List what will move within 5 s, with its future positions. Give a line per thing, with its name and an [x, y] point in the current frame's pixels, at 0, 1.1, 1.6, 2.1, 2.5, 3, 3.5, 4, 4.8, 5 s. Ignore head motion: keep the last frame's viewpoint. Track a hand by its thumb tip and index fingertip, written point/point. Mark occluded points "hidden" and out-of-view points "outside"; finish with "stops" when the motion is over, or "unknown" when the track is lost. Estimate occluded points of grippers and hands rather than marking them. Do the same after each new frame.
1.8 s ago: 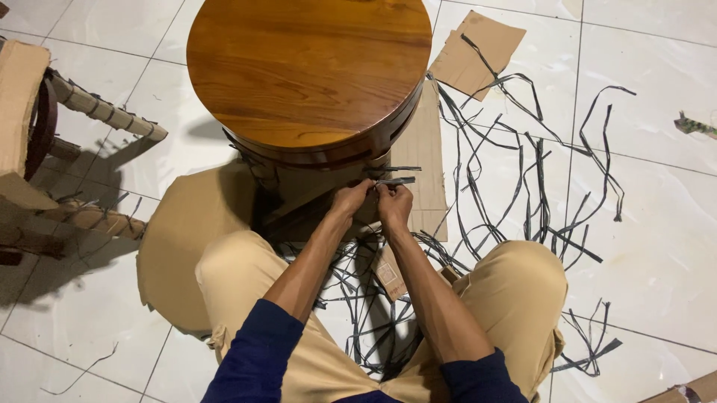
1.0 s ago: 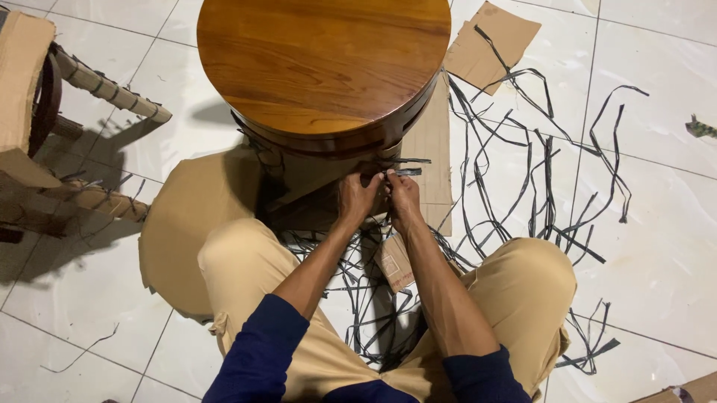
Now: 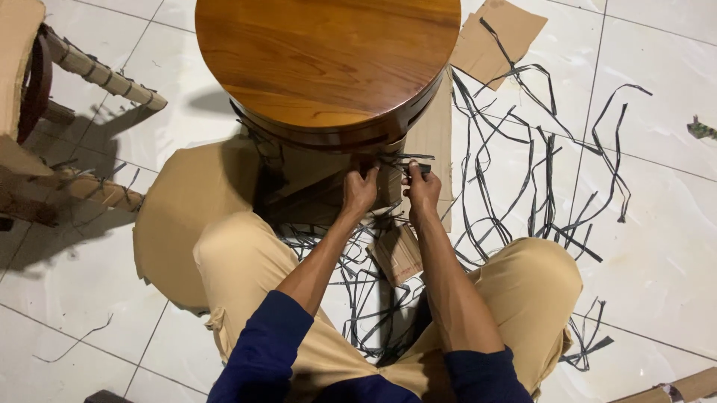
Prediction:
black plastic strap: hidden hidden hidden [354, 233] [380, 205] [358, 214] [391, 202] [410, 170] [400, 173] [403, 177]
left hand: [373, 170]/[370, 191] [348, 243]/[346, 242] [352, 244]/[346, 240] [353, 238]/[349, 235] [369, 202]/[366, 196] [347, 195]/[348, 186] [317, 209]/[313, 206] [371, 173]/[362, 167] [376, 202]/[382, 189] [389, 186]/[381, 194]
right hand: [413, 163]/[407, 171] [427, 169]/[425, 163] [420, 172]/[418, 167] [423, 173]/[421, 167] [397, 196]/[398, 192] [359, 227]/[354, 240] [506, 198]/[500, 189] [444, 170]/[436, 167] [411, 170]/[410, 173] [418, 174]/[416, 176]

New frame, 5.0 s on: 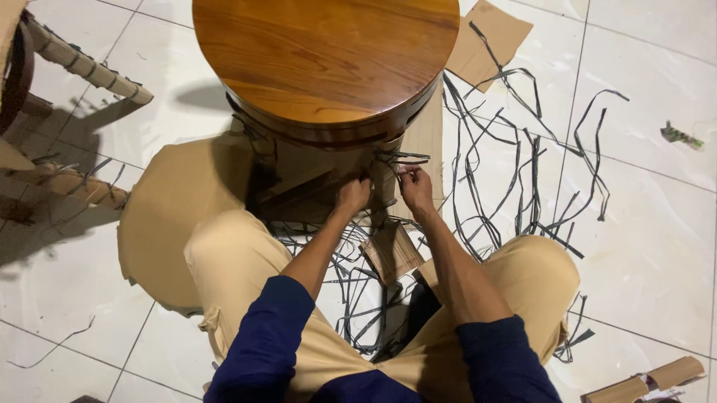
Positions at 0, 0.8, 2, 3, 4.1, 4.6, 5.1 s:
black plastic strap: [387, 174] [370, 193] [376, 184] [365, 201] [383, 186] [372, 186] [382, 182]
right hand: [401, 170]/[399, 172] [371, 194]/[370, 192] [383, 186]/[382, 182] [365, 207]/[361, 216] [403, 170]/[391, 173] [402, 178]/[390, 180] [394, 181]/[388, 183]

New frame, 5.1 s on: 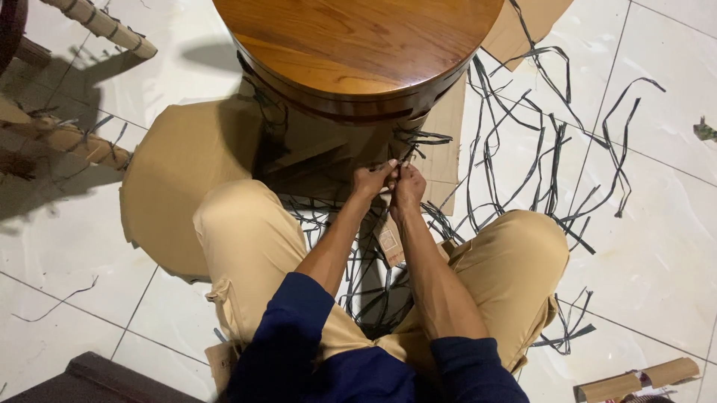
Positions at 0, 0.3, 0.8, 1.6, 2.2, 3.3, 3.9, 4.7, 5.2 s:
black plastic strap: [400, 163] [393, 165] [389, 169] [385, 164] [394, 158] [392, 161] [390, 161] [381, 168] [383, 165]
left hand: [397, 163]/[391, 174] [388, 163]/[387, 172] [378, 162]/[379, 176] [362, 166]/[361, 169] [349, 147]/[356, 147] [383, 161]/[374, 172] [384, 163]/[373, 173] [386, 164]/[378, 174] [380, 164]/[378, 172]
right hand: [413, 164]/[406, 166] [408, 165]/[405, 166] [405, 166]/[408, 163] [404, 167]/[397, 161] [440, 153]/[428, 156] [395, 167]/[399, 159] [395, 163]/[398, 162] [383, 172]/[379, 175] [387, 165]/[386, 167]

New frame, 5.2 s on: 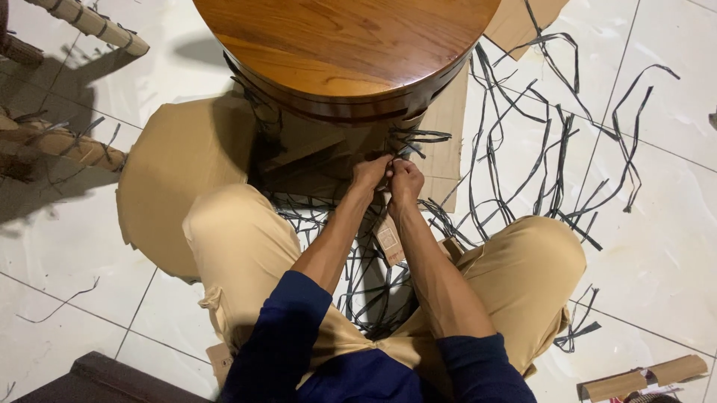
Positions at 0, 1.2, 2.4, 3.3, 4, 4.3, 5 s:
black plastic strap: [392, 160] [402, 152] [388, 163] [390, 164] [406, 153] [401, 160] [399, 185]
left hand: [390, 159]/[387, 167] [380, 160]/[379, 171] [384, 175]/[392, 169] [382, 168]/[381, 168] [392, 152]/[388, 158] [393, 155]/[389, 162] [391, 124]/[390, 129]
right hand: [397, 160]/[395, 162] [417, 155]/[414, 157] [390, 160]/[387, 158] [403, 164]/[393, 161] [413, 164]/[410, 153] [402, 172]/[401, 168] [406, 239]/[402, 240]

